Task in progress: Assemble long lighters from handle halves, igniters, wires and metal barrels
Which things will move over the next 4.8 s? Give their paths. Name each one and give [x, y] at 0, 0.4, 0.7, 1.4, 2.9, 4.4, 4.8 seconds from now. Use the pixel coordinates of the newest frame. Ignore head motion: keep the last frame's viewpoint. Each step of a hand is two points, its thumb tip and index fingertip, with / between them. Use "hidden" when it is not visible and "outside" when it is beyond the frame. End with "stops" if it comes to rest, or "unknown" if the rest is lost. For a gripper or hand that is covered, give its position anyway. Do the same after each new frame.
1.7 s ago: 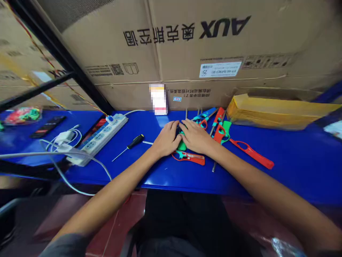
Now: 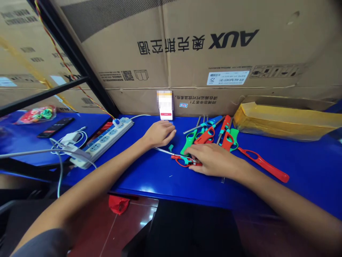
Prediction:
red lighter handle half: [188, 161] [196, 151] [197, 141] [196, 139] [196, 137] stops
metal barrel with wired igniter: [163, 151] [179, 148] [182, 140] [179, 138] [174, 136] [177, 138] [170, 132]
teal trigger piece: [185, 161] [189, 150] [188, 141] [189, 140] [189, 138] [192, 137] [192, 136]
left hand: [177, 131]/[172, 138] [187, 145]/[181, 145] [182, 140]/[182, 141] [180, 137]/[188, 133] [179, 136]/[179, 136] [181, 136]/[187, 135] [181, 134]/[186, 132]
right hand: [191, 165]/[188, 159] [194, 156]/[189, 150] [193, 146]/[189, 141] [192, 144]/[188, 138] [193, 141]/[189, 136] [188, 138]/[194, 138] [189, 136]/[194, 132]

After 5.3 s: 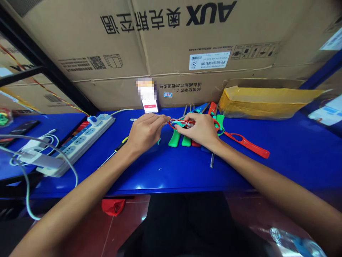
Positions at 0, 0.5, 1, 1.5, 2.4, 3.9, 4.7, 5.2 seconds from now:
metal barrel with wired igniter: [149, 121] [149, 120] [148, 120] [148, 120] [147, 120] [141, 112] [153, 117] [144, 117]
teal trigger piece: [180, 124] [180, 124] [178, 125] [178, 125] [179, 125] [172, 120] [170, 122] [174, 129]
left hand: [165, 122]/[171, 120] [165, 122]/[171, 121] [164, 124]/[171, 121] [162, 123]/[171, 120] [163, 123]/[172, 120] [159, 117]/[167, 114] [157, 118]/[162, 116] [159, 118]/[163, 116]
right hand: [176, 125]/[182, 125] [178, 126]/[184, 119] [178, 127]/[183, 119] [178, 127]/[183, 119] [179, 128]/[181, 120] [180, 130]/[177, 124] [185, 120]/[174, 118] [174, 137]/[174, 115]

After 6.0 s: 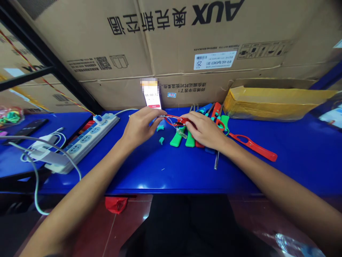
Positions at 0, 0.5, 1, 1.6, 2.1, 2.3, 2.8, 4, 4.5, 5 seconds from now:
red lighter handle half: [181, 121] [182, 119] [180, 120] [179, 122] [180, 119] [184, 122] [185, 134] [185, 134] [186, 134] [184, 128]
metal barrel with wired igniter: [148, 116] [150, 118] [150, 126] [162, 128] [162, 127] [161, 125] [162, 126] [159, 130] [158, 127] [154, 127]
left hand: [163, 118]/[166, 115] [163, 121]/[167, 120] [170, 128]/[175, 122] [176, 128]/[174, 127] [174, 128]/[172, 128] [172, 126]/[173, 125] [173, 126]/[174, 126] [173, 130]/[176, 130] [168, 126]/[170, 128] [168, 128]/[167, 132]
right hand: [184, 124]/[178, 119] [191, 119]/[182, 120] [188, 121]/[179, 120] [185, 123]/[177, 121] [189, 121]/[181, 115] [189, 123]/[182, 119] [180, 127]/[180, 129] [182, 130]/[182, 133] [181, 131]/[180, 132] [181, 137]/[188, 133]

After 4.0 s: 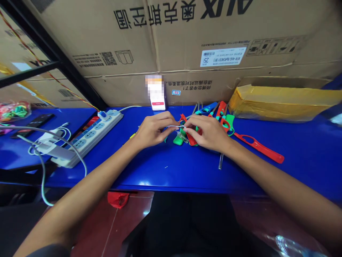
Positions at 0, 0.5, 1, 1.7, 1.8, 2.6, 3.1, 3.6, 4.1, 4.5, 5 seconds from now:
red lighter handle half: [189, 132] [190, 133] [187, 127] [190, 124] [190, 133] [191, 136] [188, 137] [189, 138] [182, 139] [176, 140] [176, 140]
metal barrel with wired igniter: [163, 127] [162, 124] [158, 124] [162, 125] [163, 125] [160, 119] [148, 118] [146, 119] [146, 121] [147, 124] [139, 129]
small teal collar: [165, 140] [165, 140] [165, 140] [165, 140] [165, 140] [165, 140] [165, 140] [165, 140] [165, 140] [156, 138] [115, 129]
left hand: [178, 128]/[181, 128] [173, 124]/[174, 126] [173, 125]/[171, 129] [168, 126]/[177, 127] [169, 126]/[176, 128] [163, 120]/[167, 124] [149, 120]/[151, 124] [149, 123]/[152, 123] [151, 121]/[153, 116] [153, 139]/[161, 141] [120, 134]/[120, 131]
right hand: [186, 129]/[186, 131] [185, 129]/[184, 130] [185, 135]/[192, 132] [189, 126]/[187, 118] [185, 127]/[183, 120] [182, 136]/[184, 137] [179, 139]/[179, 139] [181, 138]/[180, 139] [172, 136]/[170, 138] [152, 122]/[145, 122] [149, 127]/[148, 130]

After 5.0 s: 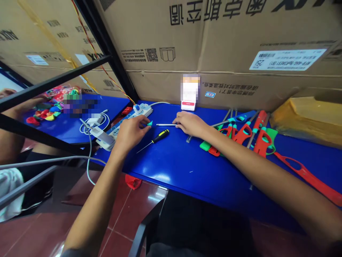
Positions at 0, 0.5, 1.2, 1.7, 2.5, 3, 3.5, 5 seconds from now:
small teal collar: [150, 124] [155, 126] [158, 123] [159, 122] [165, 125] [167, 125] [168, 126] [162, 126]
left hand: [150, 127]/[150, 124] [154, 129]/[156, 126] [159, 125]/[160, 122] [161, 127]/[158, 122] [167, 128]/[167, 123] [166, 127]/[166, 125] [166, 125]/[168, 125] [162, 128]/[162, 126]
right hand: [176, 125]/[174, 127] [177, 123]/[175, 126] [177, 122]/[174, 124] [177, 122]/[173, 124] [171, 125]/[168, 127] [172, 125]/[169, 127] [172, 126]/[168, 121] [174, 123]/[170, 120]

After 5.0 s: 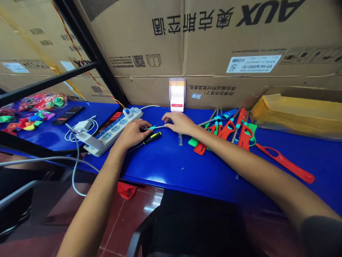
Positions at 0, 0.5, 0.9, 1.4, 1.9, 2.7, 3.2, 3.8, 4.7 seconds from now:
red lighter handle half: [202, 146] [202, 146] [202, 146] [202, 146] [206, 138] [222, 148] stops
teal trigger piece: hidden [191, 132] [191, 132] [191, 132] [191, 132] [191, 132] [191, 132] [201, 129] [199, 130]
green long lighter: [194, 141] [194, 141] [194, 141] [194, 141] [194, 141] [194, 141] [194, 141] [194, 141] [212, 131]
left hand: [153, 130]/[153, 128] [151, 128]/[153, 125] [173, 114]/[174, 117] [190, 117]/[190, 121] [198, 138]/[196, 137] [177, 118]/[178, 121] [170, 123]/[174, 123] [199, 132]/[198, 131] [193, 127]/[195, 130]
right hand: [165, 124]/[161, 122] [174, 98]/[166, 100] [204, 122]/[199, 124] [225, 115]/[218, 118] [213, 143]/[207, 138] [214, 140]/[215, 141] [214, 135]/[214, 136] [213, 143]/[208, 138] [211, 137]/[204, 134]

